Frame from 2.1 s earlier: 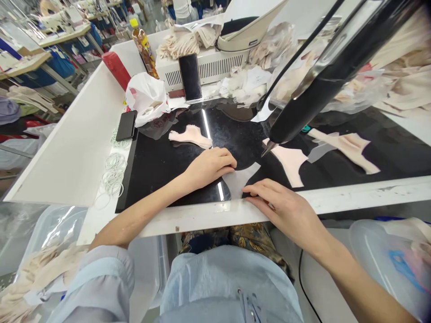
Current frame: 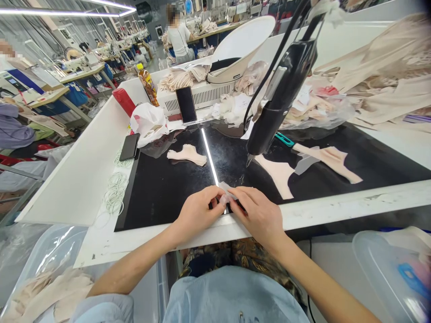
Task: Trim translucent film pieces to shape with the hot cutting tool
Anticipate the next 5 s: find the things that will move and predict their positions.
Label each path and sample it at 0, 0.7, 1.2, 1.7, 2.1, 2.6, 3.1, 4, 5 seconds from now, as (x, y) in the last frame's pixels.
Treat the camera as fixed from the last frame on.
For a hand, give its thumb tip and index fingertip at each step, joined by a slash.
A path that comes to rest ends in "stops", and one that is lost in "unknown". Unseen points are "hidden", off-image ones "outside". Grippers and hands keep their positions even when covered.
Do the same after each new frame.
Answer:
left hand: (225, 200)/(225, 201) (221, 201)/(217, 208) (217, 201)/(210, 208) (222, 201)/(216, 206) (220, 200)/(215, 208) (217, 201)/(212, 210) (222, 203)/(217, 204) (206, 207)/(207, 211) (217, 195)/(216, 193)
right hand: (233, 197)/(230, 191) (232, 198)/(231, 197) (235, 194)/(238, 201) (232, 198)/(233, 199) (229, 197)/(229, 193) (232, 196)/(235, 203) (231, 198)/(232, 198) (242, 208)/(239, 201) (241, 206)/(234, 198)

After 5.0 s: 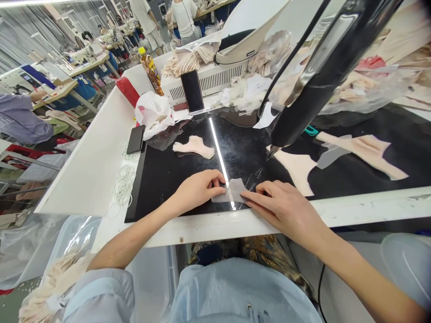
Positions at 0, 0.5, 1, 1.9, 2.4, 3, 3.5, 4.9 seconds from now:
translucent film piece: (234, 191) (236, 189) (239, 190) (239, 193) (241, 194) (239, 194) (240, 189) (244, 183)
left hand: (225, 190)/(224, 187) (233, 186)/(234, 190) (228, 185)/(228, 189) (237, 191)/(234, 193) (232, 191)/(228, 193) (229, 185)/(229, 189) (221, 192)/(221, 192) (233, 201)/(249, 181)
right hand: (251, 202)/(243, 193) (238, 191)/(238, 181) (240, 188)/(242, 194) (239, 189)/(237, 193) (239, 189)/(245, 200) (240, 189)/(243, 198) (249, 183)/(247, 179) (239, 203)/(232, 196)

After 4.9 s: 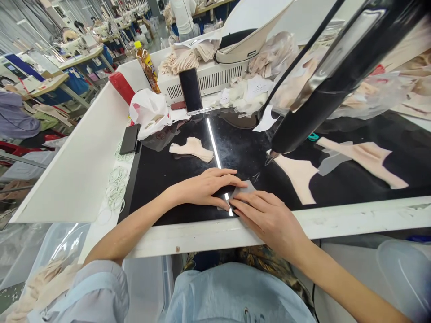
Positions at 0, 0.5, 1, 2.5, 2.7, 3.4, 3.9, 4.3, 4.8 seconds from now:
black hot cutting tool: (340, 74) (340, 74) (340, 74) hidden (327, 95) (321, 119) (325, 126) (320, 136) (329, 128)
left hand: (233, 208)/(249, 187) (232, 211)/(250, 186) (232, 213)/(250, 189) (236, 218)/(251, 187) stops
right hand: (239, 210)/(231, 203) (250, 214)/(242, 205) (251, 214)/(244, 205) unknown

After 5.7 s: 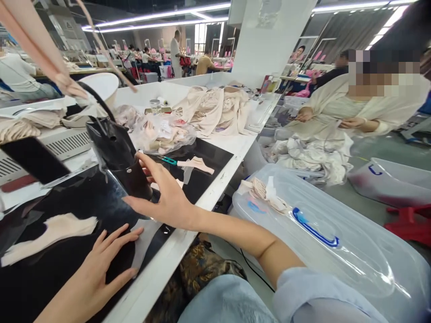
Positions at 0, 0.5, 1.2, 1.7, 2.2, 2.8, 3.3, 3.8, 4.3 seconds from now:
left hand: (133, 268)/(140, 235) (130, 266)/(135, 234) (131, 267)/(135, 234) (131, 268)/(135, 235) (136, 266)/(136, 235) (130, 270)/(136, 235) (138, 268)/(142, 233) (145, 276)/(148, 233) (146, 276)/(148, 232)
right hand: (125, 200)/(137, 153) (139, 260)/(132, 251) (144, 247)/(144, 252) (145, 248)/(149, 252) (144, 248)/(148, 253) (144, 248)/(149, 252) (147, 251)/(150, 252) (153, 253)/(150, 252) (149, 254)/(147, 257)

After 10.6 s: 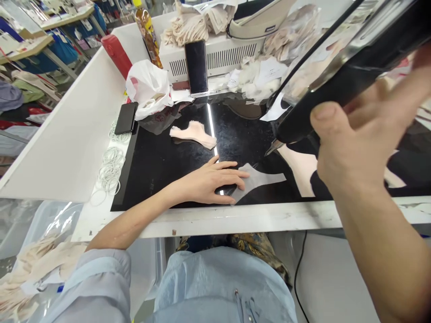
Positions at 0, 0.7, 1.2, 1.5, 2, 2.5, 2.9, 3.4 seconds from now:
black hot cutting tool: hidden (332, 129) (332, 125) (392, 107) outside (408, 88) (397, 99) (398, 99)
left hand: (235, 202)/(244, 194) (234, 203)/(245, 192) (233, 203)/(244, 190) (233, 201)/(243, 193) (233, 195)/(241, 184) (238, 207)/(252, 188) stops

